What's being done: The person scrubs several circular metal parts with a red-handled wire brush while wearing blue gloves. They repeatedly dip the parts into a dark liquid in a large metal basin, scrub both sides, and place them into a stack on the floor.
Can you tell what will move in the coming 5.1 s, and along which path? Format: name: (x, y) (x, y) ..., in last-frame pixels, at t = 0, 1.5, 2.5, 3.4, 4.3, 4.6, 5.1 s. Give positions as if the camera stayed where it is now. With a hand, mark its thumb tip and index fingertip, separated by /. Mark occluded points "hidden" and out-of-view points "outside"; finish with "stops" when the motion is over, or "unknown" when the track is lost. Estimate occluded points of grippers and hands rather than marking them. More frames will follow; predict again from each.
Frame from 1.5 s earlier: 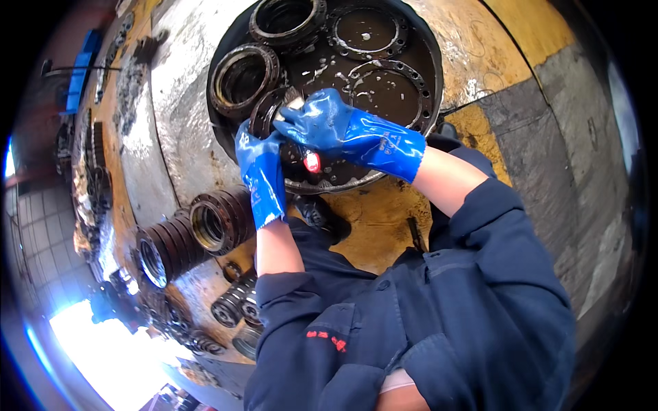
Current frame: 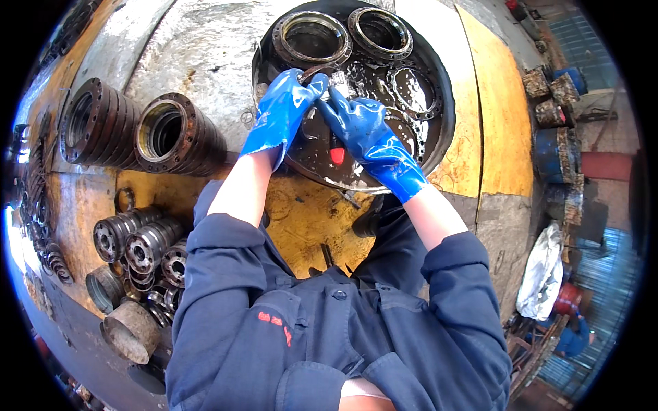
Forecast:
red-handled wire brush: (332, 121) hidden (436, 106) (338, 118) (347, 70) (368, 79) (366, 80)
dark flanged metal ring: (319, 92) (326, 98) (321, 115) (315, 109) (310, 110) (311, 104) (317, 105)
left hand: (326, 78)/(306, 80) (318, 102)/(307, 88) (293, 98)/(304, 95) (290, 83)/(306, 54) (281, 78)/(300, 84) (278, 79)/(296, 84) (279, 72)/(297, 76)
right hand: (339, 119)/(322, 96) (408, 94)/(397, 93) (438, 108)/(417, 101) (337, 117)/(333, 120) (332, 68)/(326, 72) (362, 72)/(357, 74) (354, 82)/(347, 83)

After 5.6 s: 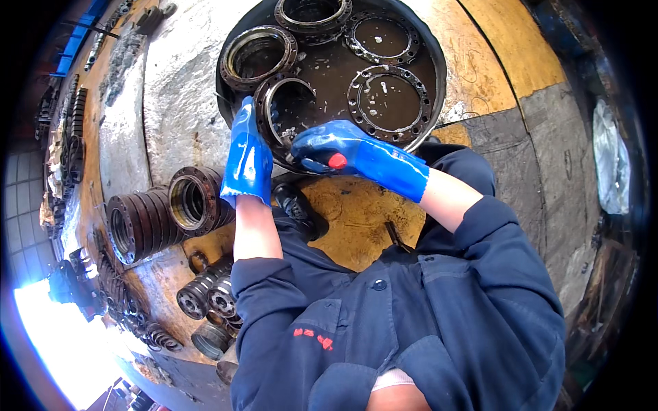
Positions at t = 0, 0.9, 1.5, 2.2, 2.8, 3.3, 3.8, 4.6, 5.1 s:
red-handled wire brush: (314, 156) (313, 110) (319, 98) (310, 131) (313, 121) (328, 90) (317, 123) (320, 109) (307, 113)
left hand: (247, 98)/(264, 94) (271, 95)/(267, 92) (271, 96)/(266, 92) (267, 94)/(263, 91) (266, 96)/(263, 93) (269, 94)/(266, 90) (278, 103)/(268, 90) (290, 77)/(283, 88) (265, 110)/(256, 109)
right hand: (309, 162)/(297, 154) (311, 115)/(317, 111) (313, 83)/(311, 94) (305, 132)/(295, 122) (305, 131)/(308, 123) (327, 74)/(324, 80) (321, 138)/(317, 131) (311, 122)/(303, 121) (307, 130)/(305, 129)

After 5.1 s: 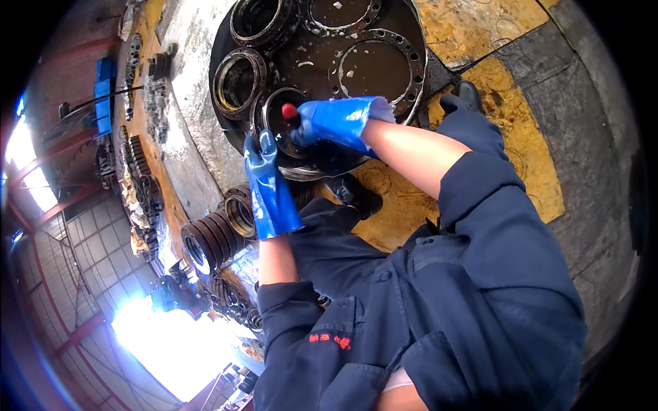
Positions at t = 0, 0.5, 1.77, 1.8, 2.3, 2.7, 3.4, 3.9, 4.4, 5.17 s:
red-handled wire brush: (294, 123) (293, 139) (286, 126) (286, 124) (311, 97) (269, 145) (304, 132) (306, 122) (307, 100) (267, 139)
dark flanged metal ring: (283, 124) (278, 128) (283, 132) (283, 131) (281, 132) (279, 133) (280, 134) (275, 137) (272, 142) (278, 134)
left hand: (263, 131)/(260, 130) (263, 134)/(246, 134) (250, 138)/(261, 129) (251, 136)/(262, 129) (246, 137)/(256, 123) (251, 147)/(249, 132) (258, 153)/(247, 132) (256, 147)/(251, 134) (241, 146)/(253, 133) (255, 146)/(243, 127)
right hand: (297, 142)/(301, 137) (298, 146)/(304, 137) (281, 126)/(278, 118) (287, 125)/(283, 118) (299, 107)/(308, 107) (268, 152)/(266, 148) (309, 134)/(292, 134) (306, 134)/(310, 120) (291, 96)/(295, 104) (263, 149)/(257, 140)

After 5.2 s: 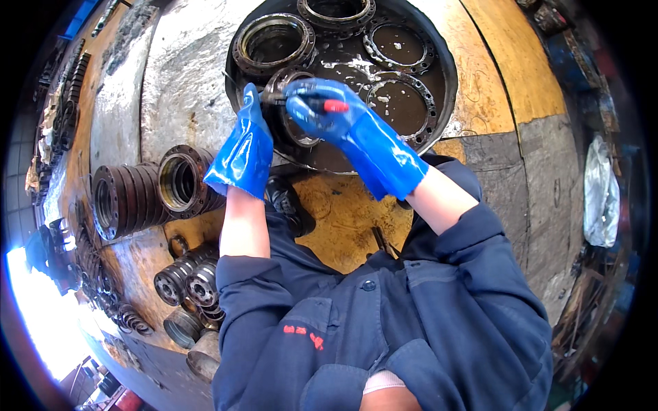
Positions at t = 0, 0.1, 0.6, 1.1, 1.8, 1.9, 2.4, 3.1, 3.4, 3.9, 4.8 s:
red-handled wire brush: (302, 102) (306, 138) (327, 163) (335, 154) (365, 79) (351, 80) (311, 148) (335, 139) (357, 84) (307, 138) (333, 115)
left hand: (263, 104)/(263, 79) (265, 103)/(265, 78) (271, 101)/(269, 81) (280, 102)/(277, 89) (279, 64)/(261, 69) (274, 63)/(265, 64) (251, 75)/(264, 84) (274, 103)/(276, 113) (288, 64)/(275, 75) (245, 83)/(252, 88) (284, 92)/(281, 105)
right hand: (294, 108)/(289, 97) (299, 139)/(291, 126) (326, 167)/(312, 154) (338, 152)/(321, 144) (353, 89)/(346, 94) (339, 90)/(332, 95) (317, 155)/(306, 144) (338, 146)/(335, 140) (342, 84)/(335, 89) (308, 139)/(300, 127) (322, 122)/(319, 125)

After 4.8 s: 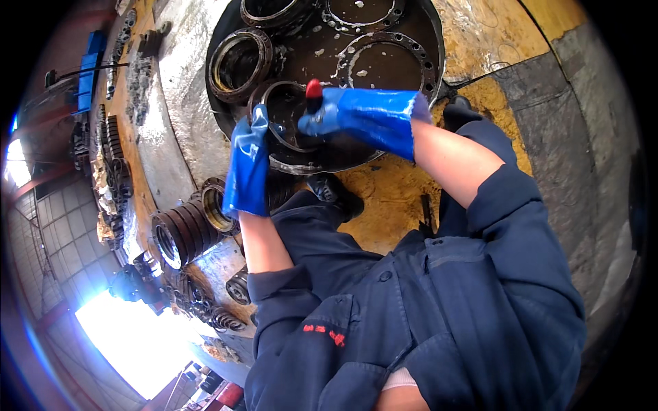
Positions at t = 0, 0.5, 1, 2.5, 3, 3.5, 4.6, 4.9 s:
red-handled wire brush: (313, 113) (301, 127) (306, 105) (313, 179) (337, 156) (326, 93) (300, 107) (314, 109)
dark flanged metal ring: (285, 117) (280, 122) (278, 125) (279, 126) (283, 127) (289, 117) (296, 125) (307, 125)
left hand: (257, 114)/(267, 122) (246, 115)/(266, 124) (245, 112)/(262, 126) (247, 117)/(261, 109) (257, 118)/(267, 106) (285, 109)/(291, 103) (314, 123)/(312, 113) (332, 124)/(327, 123)
right hand: (301, 127)/(305, 128) (301, 124)/(281, 118) (308, 120)/(312, 113) (316, 177)/(295, 172) (336, 153)/(322, 153) (318, 100)/(320, 92) (320, 122)/(311, 113) (336, 115)/(325, 107)

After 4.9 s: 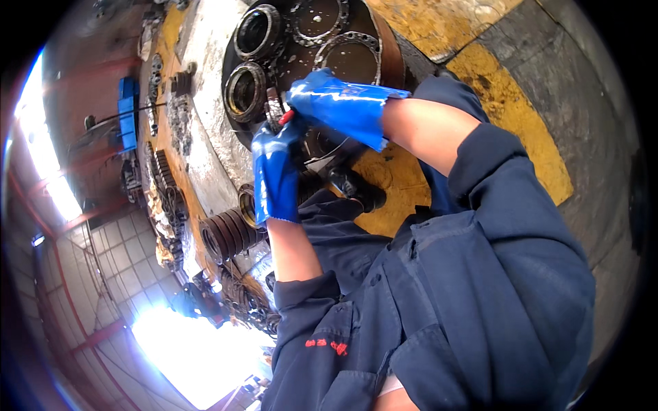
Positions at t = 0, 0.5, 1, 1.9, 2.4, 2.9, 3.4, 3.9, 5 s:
red-handled wire brush: (291, 111) (325, 87) (340, 63) (335, 64) (333, 72) (331, 81) (326, 83) stops
dark flanged metal ring: (282, 123) (294, 96) (292, 102) (289, 98) (292, 98) stops
left hand: (297, 118)/(299, 119) (320, 98)/(306, 102) (321, 103)/(305, 104) (320, 101)/(301, 105) stops
right hand: (308, 111)/(300, 108) (314, 88)/(313, 89) (322, 64)/(318, 70) (317, 60)/(322, 66) (317, 69)/(321, 74) (318, 84)/(319, 84) (310, 81)/(314, 87) (315, 85)/(316, 84) (314, 86)/(318, 89)

